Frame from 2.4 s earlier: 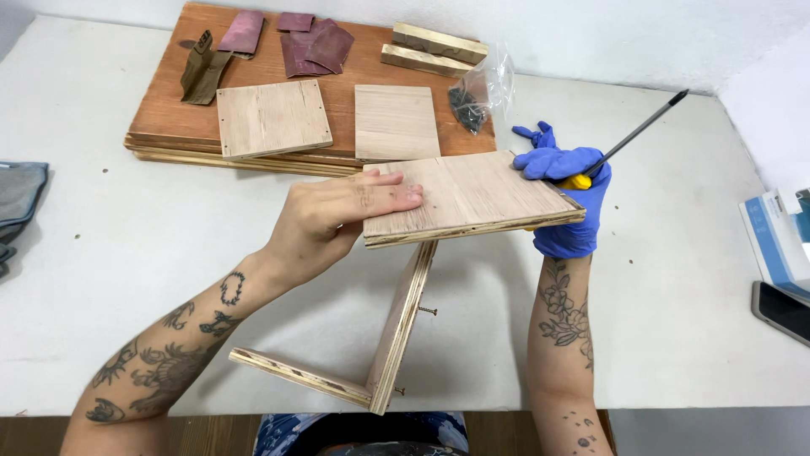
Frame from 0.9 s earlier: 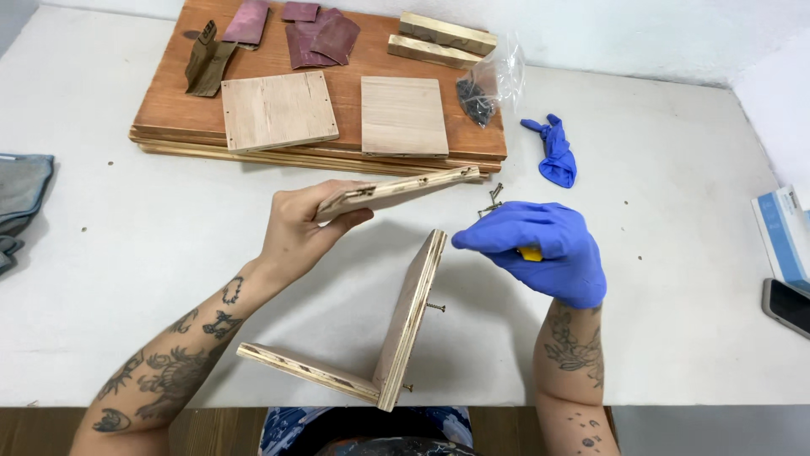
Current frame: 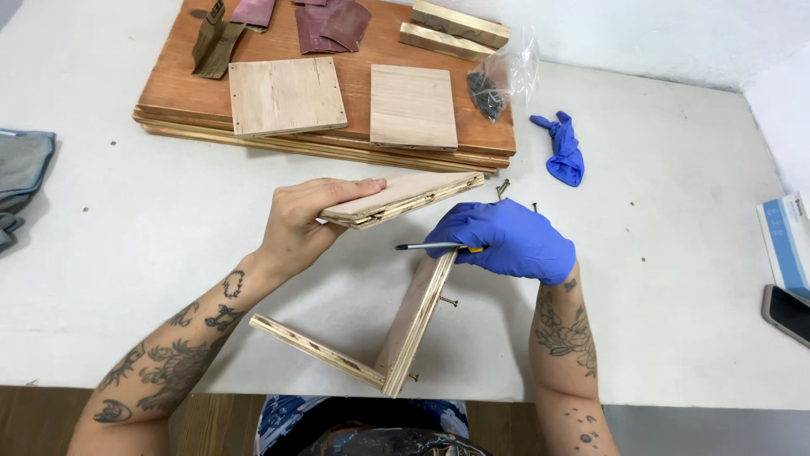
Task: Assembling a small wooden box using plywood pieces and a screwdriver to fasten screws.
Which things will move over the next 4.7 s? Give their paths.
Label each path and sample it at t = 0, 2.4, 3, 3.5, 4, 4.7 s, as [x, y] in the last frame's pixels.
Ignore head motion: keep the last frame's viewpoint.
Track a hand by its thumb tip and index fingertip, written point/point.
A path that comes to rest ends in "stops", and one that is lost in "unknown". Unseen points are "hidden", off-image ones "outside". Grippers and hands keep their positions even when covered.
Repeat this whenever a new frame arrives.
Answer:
L-shaped plywood box assembly with screws: [413, 317] [445, 271] [447, 264] stops
plywood panel with dark grain streaks: [402, 199] [400, 223] [386, 237] [385, 234] stops
yellow-handled screwdriver: [466, 247] [733, 397] [538, 264] [527, 300] [534, 344] [529, 357]
left hand: [371, 212]/[379, 193] [387, 200]/[392, 188] [365, 219]/[362, 199] stops
right hand: [447, 256]/[433, 249] [667, 404]/[647, 395] [496, 264]/[500, 245] [521, 312]/[524, 294] [541, 354]/[530, 323] [537, 365]/[528, 341]

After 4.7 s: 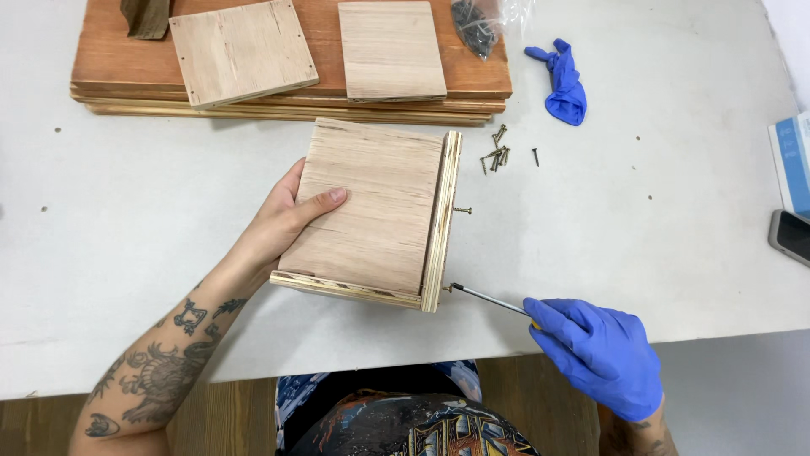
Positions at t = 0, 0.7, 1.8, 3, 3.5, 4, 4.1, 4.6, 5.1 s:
L-shaped plywood box assembly with screws: [438, 231] [435, 231] [431, 230] [429, 230] [428, 230] [427, 238] [427, 243] [421, 275] [409, 212]
plywood panel with dark grain streaks: [364, 205] [362, 203] [355, 179] [369, 197] [365, 198] [358, 212] [356, 217] [340, 222] [321, 143]
yellow-handled screwdriver: [534, 319] [537, 317] [532, 202] [497, 212] [519, 192] [473, 174] [466, 180] [461, 196] [521, 172]
left hand: [342, 190]/[342, 166] [338, 187]/[336, 157] [336, 185]/[356, 183] [343, 211]/[360, 195] [334, 214]/[352, 199] [326, 235]/[346, 221] [323, 242]/[342, 230] [304, 246]/[323, 224] [310, 172]/[286, 154]
right hand: [543, 326]/[532, 304] [544, 322]/[534, 299] [495, 214]/[495, 196] [453, 216]/[466, 209] [469, 210]/[471, 183] [445, 202]/[451, 176] [442, 207]/[446, 186] [436, 219]/[425, 203] [490, 177]/[489, 164]

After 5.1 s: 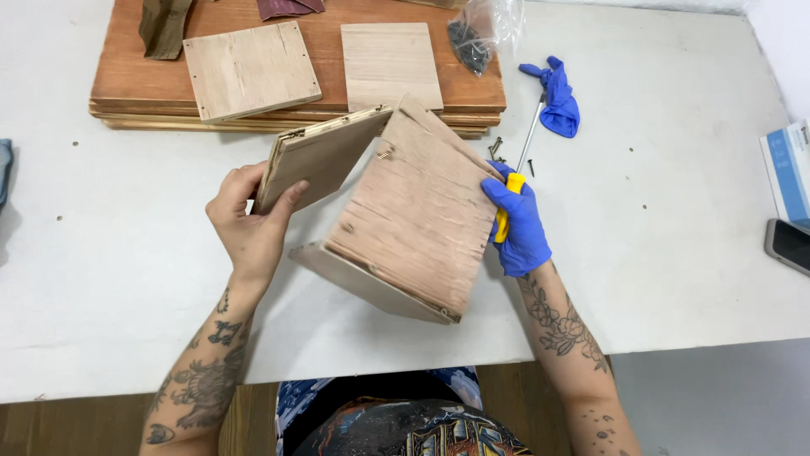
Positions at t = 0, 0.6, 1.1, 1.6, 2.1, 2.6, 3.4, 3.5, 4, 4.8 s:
plywood panel with dark grain streaks: [323, 155] [266, 148] [253, 142] [257, 144] [254, 144] [243, 142] [243, 144] [238, 144] [233, 146] [294, 190]
yellow-handled screwdriver: [515, 182] [527, 178] [525, 166] [523, 171] [524, 173] [522, 175] [521, 179] [520, 179] [518, 179] [521, 172]
left hand: [312, 182]/[289, 165] [246, 164]/[235, 155] [225, 161]/[220, 148] [222, 166]/[229, 149] [219, 167]/[238, 154] [217, 165]/[238, 161] [218, 163]/[241, 162] [217, 162]/[239, 165] [214, 161]/[241, 164] [267, 171]/[291, 181]
right hand: [485, 187]/[484, 175] [489, 186]/[494, 170] [511, 171]/[494, 162] [543, 170]/[493, 161] [509, 182]/[492, 160] [497, 188]/[488, 162] [497, 188]/[489, 164] [498, 187]/[492, 165] [513, 177]/[488, 162] [513, 185]/[500, 161]

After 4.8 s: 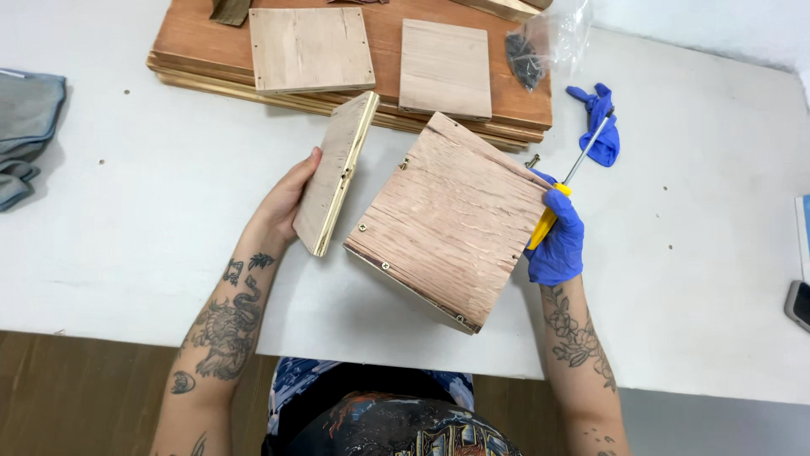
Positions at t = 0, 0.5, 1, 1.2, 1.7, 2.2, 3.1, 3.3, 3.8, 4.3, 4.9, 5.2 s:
L-shaped plywood box assembly with screws: [445, 224] [451, 226] [452, 225] [453, 224] [456, 222] [497, 232] stops
plywood panel with dark grain streaks: [334, 172] [341, 169] [241, 96] [283, 133] [315, 157] [361, 45] [465, 44] [464, 43] [509, 56] [456, 59] stops
plain pale plywood panel: [445, 68] [445, 68] [445, 68] [445, 68] [445, 68] [445, 68] [445, 68] [473, 105] [494, 76] [472, 91] [351, 91] [326, 153]
yellow-handled screwdriver: [561, 191] [564, 190] [571, 187] [570, 185] [572, 185] [614, 231] [625, 236] [623, 237] [623, 239] [622, 238] [615, 234] [610, 234]
left hand: [313, 149]/[332, 163] [305, 158]/[324, 154] [226, 138]/[203, 116] [268, 157]/[263, 134] [294, 171]/[298, 157] [306, 34]/[301, 25] [449, 106]/[451, 76] [448, 103]/[456, 94] [478, 65]/[465, 69] [475, 68]/[470, 52] [334, 70]/[330, 52] [313, 132]/[308, 121]
right hand: [551, 203]/[541, 177] [547, 203]/[540, 176] [555, 203]/[546, 176] [554, 202]/[545, 176] [557, 204]/[546, 174] [599, 235]/[592, 218] [605, 242]/[597, 222] [604, 247]/[597, 221] [603, 242]/[596, 223] [602, 243]/[595, 224] [599, 234]/[593, 221] [596, 228]/[593, 222]

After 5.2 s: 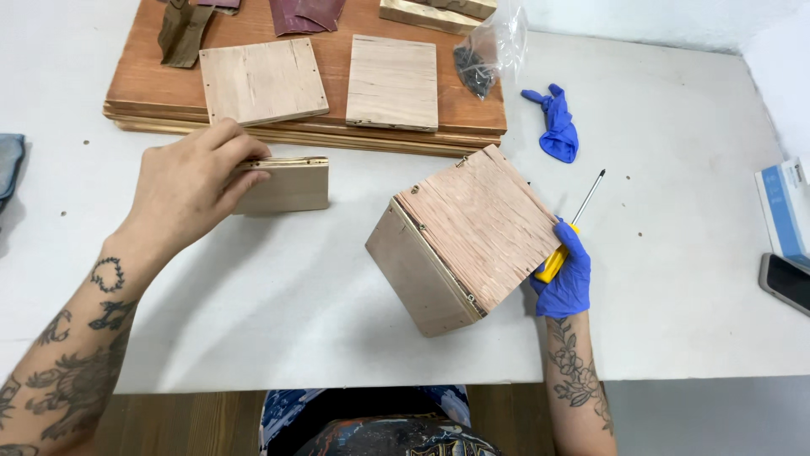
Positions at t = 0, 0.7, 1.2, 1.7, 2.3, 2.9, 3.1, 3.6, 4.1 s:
L-shaped plywood box assembly with screws: [464, 239] [462, 239] [462, 240] [462, 239] [469, 252] [500, 271] [497, 256] [505, 269] [463, 302]
plain pale plywood panel: [280, 185] [287, 189] [296, 205] [340, 199] [349, 195] [358, 197] [344, 183] [322, 139] [358, 162]
yellow-handled screwdriver: [570, 232] [570, 231] [572, 233] [575, 232] [576, 233] [576, 234] [579, 236] [578, 236] [540, 246]
left hand: [258, 168]/[253, 158] [259, 194]/[260, 176] [269, 221]/[275, 208] [321, 212]/[318, 198] [329, 222]/[329, 199] [338, 235]/[335, 208] [319, 223]/[319, 202] [283, 170]/[275, 153] [320, 178]/[288, 160]
right hand: [556, 228]/[553, 222] [555, 233]/[547, 217] [556, 235]/[551, 221] [557, 237]/[553, 222] [564, 245]/[558, 223] [566, 243]/[563, 224] [565, 239]/[561, 223] [561, 239]/[563, 226] [522, 250]/[523, 232]

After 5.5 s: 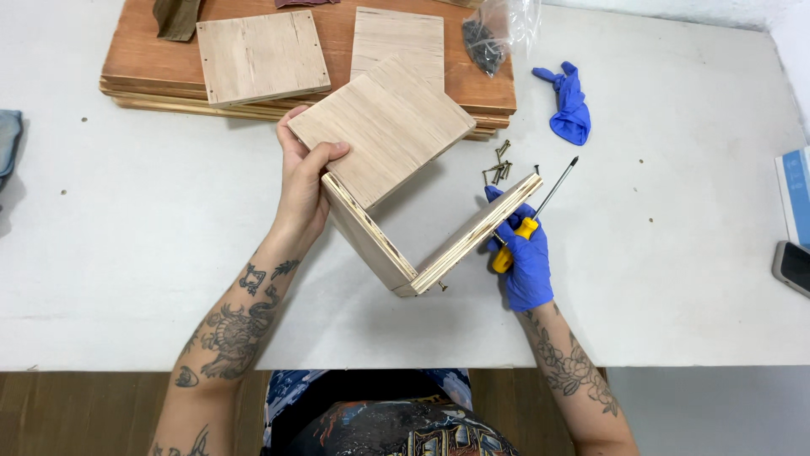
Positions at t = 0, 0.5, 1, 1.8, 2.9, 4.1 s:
L-shaped plywood box assembly with screws: [456, 248] [457, 254] [465, 262] [477, 272] [475, 265] [475, 265]
plain pale plywood panel: [382, 132] [397, 158] [414, 199] [414, 222] stops
yellow-handled screwdriver: [526, 227] [523, 229] [521, 227] [519, 232] [512, 354] [587, 340]
left hand: [344, 147]/[307, 113] [347, 166]/[316, 129] [350, 206]/[338, 173] [364, 261]/[384, 189] [361, 266]/[387, 200] [367, 249]/[382, 186]
right hand: [494, 222]/[503, 206] [493, 227]/[504, 212] [496, 235]/[506, 213] [496, 240]/[509, 213] [476, 331]/[479, 321] [588, 350]/[592, 322]

